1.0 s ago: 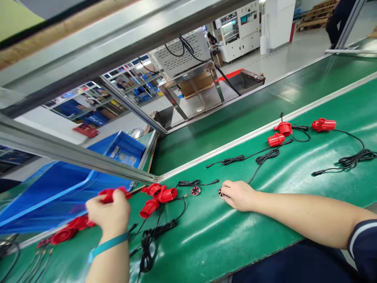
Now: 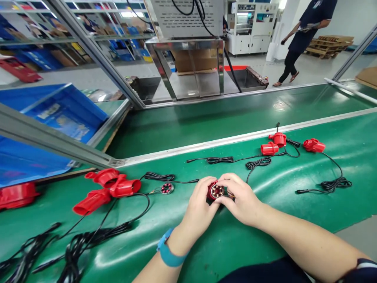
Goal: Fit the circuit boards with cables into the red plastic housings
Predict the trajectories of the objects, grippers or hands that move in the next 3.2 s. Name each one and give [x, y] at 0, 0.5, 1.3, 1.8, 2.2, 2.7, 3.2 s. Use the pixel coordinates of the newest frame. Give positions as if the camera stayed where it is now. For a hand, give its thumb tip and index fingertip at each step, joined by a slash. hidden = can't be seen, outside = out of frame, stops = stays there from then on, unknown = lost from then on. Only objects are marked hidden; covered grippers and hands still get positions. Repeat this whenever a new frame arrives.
red plastic housing: [213, 191] [212, 190] [215, 192] [219, 187] stops
left hand: [215, 195]/[216, 181] [214, 195]/[214, 183] [216, 199]/[217, 183] [229, 210]/[216, 176] [218, 197]/[218, 181] stops
right hand: [219, 197]/[214, 189] [217, 199]/[213, 194] [214, 203]/[216, 196] [218, 192]/[216, 187] [218, 198]/[216, 197] [218, 199]/[214, 197] [216, 198]/[214, 194]

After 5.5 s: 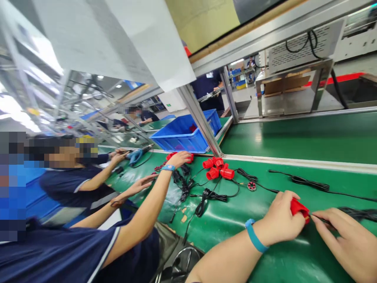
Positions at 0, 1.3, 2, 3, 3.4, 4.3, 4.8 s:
red plastic housing: [299, 210] [309, 214] [310, 216] [303, 215] [303, 215] [316, 223] [313, 225]
left hand: [301, 216]/[300, 199] [304, 212]/[307, 212] [304, 211]/[307, 213] [301, 214]/[311, 216] [299, 213]/[308, 211] [310, 221]/[312, 220] [313, 225]/[309, 209]

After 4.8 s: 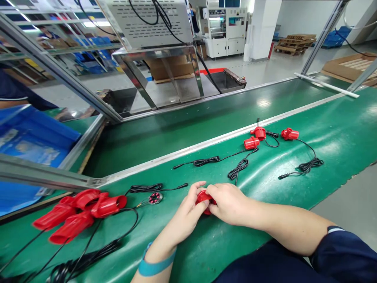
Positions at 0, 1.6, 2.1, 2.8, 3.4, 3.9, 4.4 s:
red plastic housing: [204, 201] [205, 194] [222, 171] [241, 146] stops
round circuit board with black cable: [207, 197] hidden hidden [243, 154] stops
round circuit board with black cable: [156, 198] [156, 198] [156, 198] [156, 198] [156, 198] [171, 193] [170, 191]
left hand: [209, 197]/[208, 184] [212, 204]/[206, 180] [215, 200]/[205, 173] [142, 198]/[143, 185] outside outside outside

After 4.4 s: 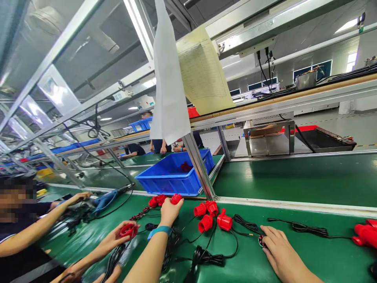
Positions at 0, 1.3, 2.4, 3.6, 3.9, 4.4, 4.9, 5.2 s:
red plastic housing: [176, 200] [282, 247] [270, 237] [281, 245] [284, 248] [307, 278] [303, 276] [301, 275]
round circuit board with black cable: [262, 241] outside [330, 282] outside outside [330, 278] stops
left hand: [183, 199]/[176, 200] [303, 260]/[285, 241] [277, 230]/[274, 235] [296, 246]/[286, 235] [304, 255]/[288, 245] outside/[314, 263] [316, 282]/[310, 261] [316, 282]/[309, 260]
right hand: [267, 247]/[261, 244] outside outside/[321, 280] outside outside outside/[323, 279] outside/[315, 270] outside

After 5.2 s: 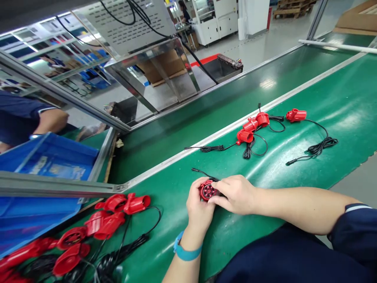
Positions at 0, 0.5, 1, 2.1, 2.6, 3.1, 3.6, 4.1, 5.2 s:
red plastic housing: [207, 191] [208, 190] [210, 190] hidden hidden [216, 165] [203, 186] [210, 185] [209, 184]
round circuit board with black cable: [209, 191] [208, 191] [210, 190] hidden hidden [216, 167] [207, 185] stops
left hand: [213, 190]/[207, 180] [217, 193]/[212, 180] [216, 194]/[208, 178] [202, 190]/[188, 172] [209, 190]/[205, 168] [193, 184]/[204, 178] [210, 188]/[206, 173] [212, 189]/[210, 176] [210, 188]/[210, 174]

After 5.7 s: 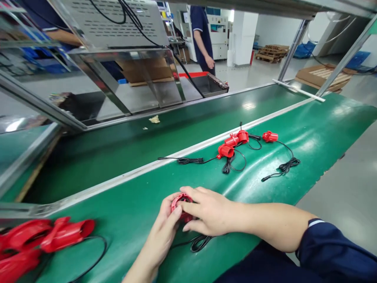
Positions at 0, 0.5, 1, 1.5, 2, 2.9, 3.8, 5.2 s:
red plastic housing: [181, 207] [170, 206] [177, 208] [177, 211] stops
round circuit board with black cable: [183, 207] [171, 206] [179, 208] [180, 209] [182, 206] [183, 206] [180, 206] [184, 208]
left hand: [180, 203]/[184, 193] [176, 202]/[172, 192] [184, 206]/[181, 193] [184, 208]/[182, 199] [182, 207]/[187, 200] [182, 206]/[187, 200] [179, 205]/[183, 200] [187, 210]/[188, 200]
right hand: [182, 233]/[180, 210] [188, 209]/[187, 214] [189, 201]/[191, 207] [185, 202]/[189, 208] [186, 203]/[191, 209] [188, 203]/[187, 206] [184, 204]/[181, 208] [191, 202]/[191, 208]

